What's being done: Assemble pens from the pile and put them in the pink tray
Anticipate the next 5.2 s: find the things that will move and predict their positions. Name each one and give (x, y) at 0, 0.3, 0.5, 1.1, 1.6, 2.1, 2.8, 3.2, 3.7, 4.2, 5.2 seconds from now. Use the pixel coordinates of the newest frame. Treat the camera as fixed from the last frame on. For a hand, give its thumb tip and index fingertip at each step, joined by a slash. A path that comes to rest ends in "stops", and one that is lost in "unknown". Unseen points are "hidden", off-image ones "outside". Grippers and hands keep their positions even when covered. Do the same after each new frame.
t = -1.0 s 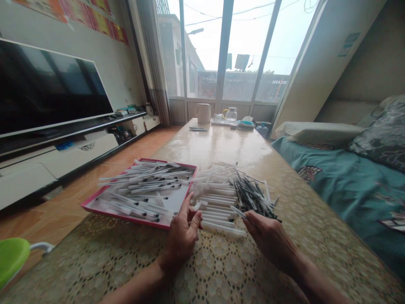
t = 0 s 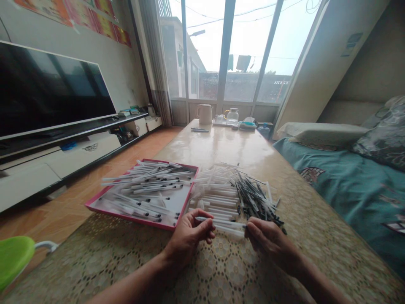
translucent white pen: (221, 223) (221, 223) (221, 223) (221, 223) (221, 222) (220, 223) (220, 220) (220, 221) (216, 208) (211, 204) (211, 204)
left hand: (214, 221)/(211, 220) (214, 219)/(210, 220) (214, 220)/(210, 220) (215, 220)/(210, 220) (215, 220)/(211, 220) (214, 219)/(210, 219) (214, 218)/(210, 218) (214, 218)/(210, 219) (209, 213)/(204, 212) (216, 222)/(216, 214) (149, 193)/(151, 193)
right hand: (247, 225)/(251, 243) (244, 232)/(243, 234) (247, 226)/(251, 244) (245, 228)/(248, 241) (243, 229)/(244, 234) (245, 225)/(247, 240) (245, 226)/(246, 234) (245, 225)/(247, 235) (285, 205)/(286, 208) (270, 205)/(270, 205) (269, 207)/(269, 204)

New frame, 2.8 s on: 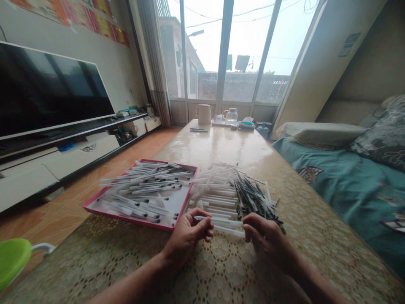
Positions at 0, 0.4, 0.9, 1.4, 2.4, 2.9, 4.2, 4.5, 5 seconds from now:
translucent white pen: (219, 220) (219, 221) (216, 208) (210, 204) stops
translucent white pen: hidden hidden hidden hidden (144, 187) (228, 234) (227, 239) (229, 239) (246, 216)
left hand: (213, 218)/(209, 218) (213, 218)/(209, 219) (208, 213)/(203, 212) (216, 222)/(215, 214) (148, 194)/(150, 194) (221, 236)/(220, 241) (223, 231)/(208, 249) (222, 229)/(209, 249) (209, 208)/(203, 192)
right hand: (245, 225)/(245, 234) (245, 225)/(247, 235) (285, 204)/(286, 208) (269, 204)/(269, 205) (268, 207)/(268, 203) (256, 221)/(252, 217) (233, 245)/(241, 250) (238, 241)/(246, 248) (248, 222)/(252, 232)

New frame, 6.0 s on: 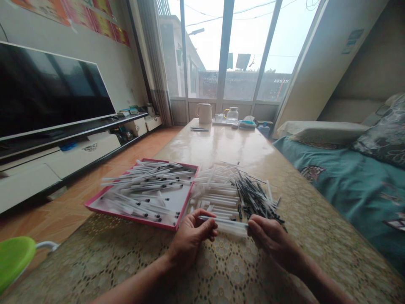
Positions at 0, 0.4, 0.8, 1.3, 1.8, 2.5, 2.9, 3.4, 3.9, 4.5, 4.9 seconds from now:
translucent white pen: (223, 221) (222, 221) (222, 221) (221, 220) (221, 221) (221, 221) (219, 216) (218, 214) (210, 202) stops
thin pen refill: hidden hidden hidden hidden hidden hidden hidden (252, 212) (259, 198) hidden hidden
left hand: (217, 221)/(214, 220) (217, 218)/(212, 219) (216, 218)/(212, 219) (215, 217)/(211, 218) (216, 217)/(211, 218) (215, 217)/(211, 218) (213, 214)/(209, 215) (211, 213)/(208, 213) (211, 214)/(198, 194) (188, 217)/(193, 215) (142, 188)/(144, 188)
right hand: (248, 224)/(254, 240) (248, 223)/(250, 237) (247, 222)/(250, 236) (245, 228)/(248, 236) (245, 227)/(246, 238) (246, 225)/(246, 239) (251, 217)/(249, 212) (266, 211)/(267, 217) (271, 202)/(270, 204) (266, 207)/(265, 209) (264, 208)/(263, 209)

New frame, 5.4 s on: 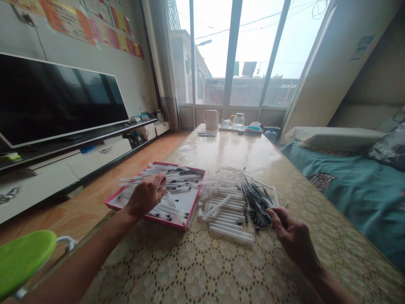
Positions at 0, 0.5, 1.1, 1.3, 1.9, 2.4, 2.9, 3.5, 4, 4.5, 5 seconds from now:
translucent white pen: (162, 184) (239, 242) (237, 243) (237, 247) (266, 221) (248, 223) (231, 229) (228, 222) stops
left hand: (166, 186)/(168, 183) (237, 250)/(239, 246) (233, 244)/(228, 248) (233, 246)/(226, 255) (218, 213)/(211, 235) (213, 210)/(203, 191) (232, 229)/(229, 229) (220, 217)/(218, 220) stops
right hand: (270, 213)/(268, 215) (246, 253)/(250, 251) (246, 248)/(249, 258) (242, 251)/(248, 260) (261, 226)/(269, 235) (250, 227)/(249, 231) (242, 235)/(240, 238) (251, 230)/(258, 246) (250, 230)/(253, 238) (250, 231)/(250, 234) (252, 226)/(255, 243)

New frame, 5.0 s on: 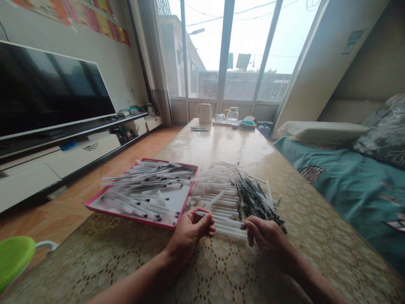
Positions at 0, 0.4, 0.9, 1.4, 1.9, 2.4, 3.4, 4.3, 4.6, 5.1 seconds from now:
translucent white pen: (220, 220) (220, 220) (221, 219) (220, 218) (218, 214) (217, 212) (225, 234) hidden hidden hidden
translucent white pen: hidden hidden hidden hidden hidden hidden hidden (156, 185) (206, 217) (213, 231)
left hand: (213, 215)/(211, 217) (214, 215)/(211, 217) (213, 215)/(210, 216) (213, 215)/(210, 216) (212, 213)/(208, 213) (210, 211)/(206, 211) (225, 265)/(238, 258) (163, 189)/(167, 187) (205, 222)/(212, 222) (210, 238)/(215, 238)
right hand: (245, 223)/(248, 240) (245, 224)/(246, 236) (243, 226)/(242, 231) (245, 224)/(244, 231) (255, 210)/(252, 201) (257, 214)/(255, 216) (270, 206)/(268, 208) (234, 246)/(238, 251) (226, 197)/(231, 204) (217, 228)/(216, 230)

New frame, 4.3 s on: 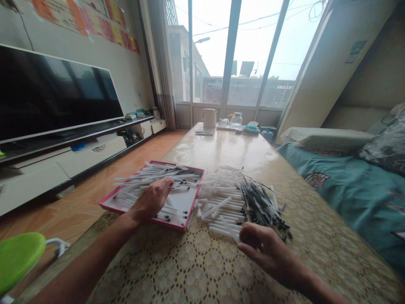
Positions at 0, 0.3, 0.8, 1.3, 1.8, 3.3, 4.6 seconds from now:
translucent white pen: (166, 186) (215, 218) (220, 232) (231, 237) (233, 247) (227, 228) (227, 227)
left hand: (173, 190)/(176, 189) (214, 223)/(221, 223) (218, 239)/(222, 239) (220, 237)/(220, 238) (227, 247)/(219, 253) (221, 225)/(217, 225) (220, 224)/(216, 224)
right hand: (242, 247)/(246, 252) (233, 199)/(237, 207) (225, 230)/(223, 231) (244, 241)/(244, 240) (237, 252)/(245, 256) (255, 226)/(259, 248) (249, 235)/(250, 237)

